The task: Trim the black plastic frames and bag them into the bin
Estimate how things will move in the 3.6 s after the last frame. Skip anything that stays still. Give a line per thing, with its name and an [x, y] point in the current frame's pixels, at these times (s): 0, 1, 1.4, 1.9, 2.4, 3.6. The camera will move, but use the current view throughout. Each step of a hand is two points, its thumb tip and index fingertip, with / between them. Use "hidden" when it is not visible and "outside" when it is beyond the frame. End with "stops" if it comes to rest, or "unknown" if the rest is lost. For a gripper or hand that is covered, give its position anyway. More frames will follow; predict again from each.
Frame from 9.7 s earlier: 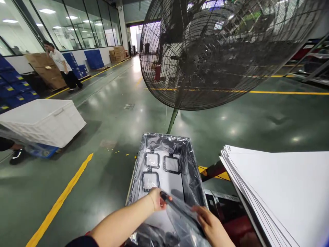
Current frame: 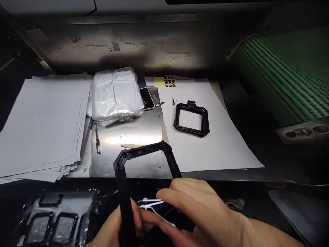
black plastic frame: [149, 192] [146, 195] [149, 196] [150, 199] [155, 202] hidden
silver nail clippers: [153, 207] [143, 213] [143, 205] [142, 210] [142, 209] [142, 205]
left hand: [142, 237]/[137, 228] [135, 234]/[142, 231] [139, 232]/[142, 243] [141, 243]/outside outside unknown
right hand: [168, 219]/[161, 205] [156, 230]/[147, 223] [146, 213]/[152, 214] [148, 214]/[156, 222] [154, 215]/[165, 237] [148, 220]/[157, 219]

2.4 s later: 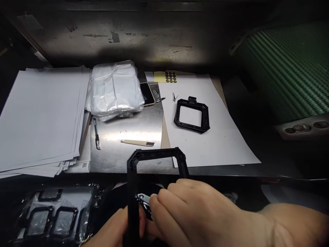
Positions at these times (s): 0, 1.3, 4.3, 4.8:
black plastic frame: [158, 196] hidden [154, 185] [153, 187]
silver nail clippers: [145, 203] [145, 199] [161, 173] [146, 190]
right hand: [158, 209]/[170, 230] [152, 214]/[161, 213] [172, 180]/[167, 172] [150, 196]/[153, 195]

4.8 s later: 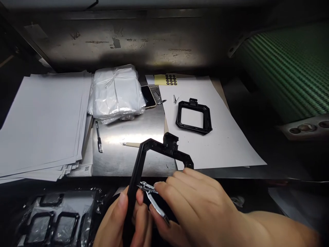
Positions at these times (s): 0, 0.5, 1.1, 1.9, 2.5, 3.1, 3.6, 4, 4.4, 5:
black plastic frame: [158, 190] [157, 193] [156, 193] [160, 191] [160, 190] [161, 192] [160, 193] [163, 198] [162, 201] [163, 198]
silver nail clippers: [151, 193] [148, 196] [149, 196] [152, 195] [152, 191] [154, 188] [150, 187] [155, 197] [154, 201] [152, 196]
right hand: [155, 199]/[158, 198] [154, 201]/[154, 210] [160, 205]/[158, 213] [156, 201]/[157, 202] [156, 204]/[155, 206] [159, 199]/[161, 196] [158, 194]/[159, 204] [164, 211]/[163, 206] [156, 214]/[159, 211] [157, 205]/[160, 214]

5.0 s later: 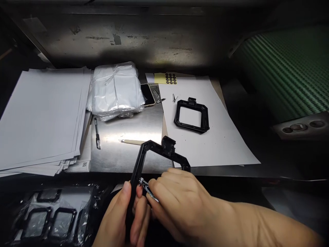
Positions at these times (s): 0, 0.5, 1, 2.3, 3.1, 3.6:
black plastic frame: [158, 190] [133, 167] [137, 191] [118, 173] stops
silver nail clippers: [148, 189] [181, 146] stops
beige utility knife: [136, 142] [136, 142] [136, 142] [129, 142] [127, 149] [127, 147]
left hand: [132, 178]/[140, 230] [106, 163]/[114, 166] [121, 162]/[132, 176] [102, 171]/[108, 173] stops
right hand: [152, 196]/[155, 205] [185, 148]/[183, 144] [164, 150]/[161, 138] [136, 146]/[135, 142] [142, 148]/[135, 149] [142, 147]/[136, 150]

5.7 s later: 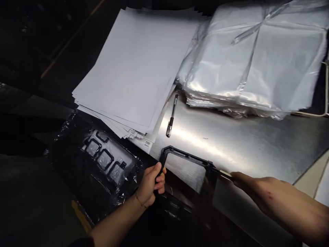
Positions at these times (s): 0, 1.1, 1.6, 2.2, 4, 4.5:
black plastic frame: [184, 184] [182, 181] [183, 180] [183, 181] hidden [196, 215]
beige utility knife: [230, 177] [238, 183] [268, 171] [272, 172] stops
clear plastic bag: hidden hidden hidden hidden [303, 53] outside
right hand: [242, 183]/[224, 181] [237, 185]/[241, 196] [241, 172]/[232, 162] [211, 167]/[209, 175] [296, 70]/[286, 71] unknown

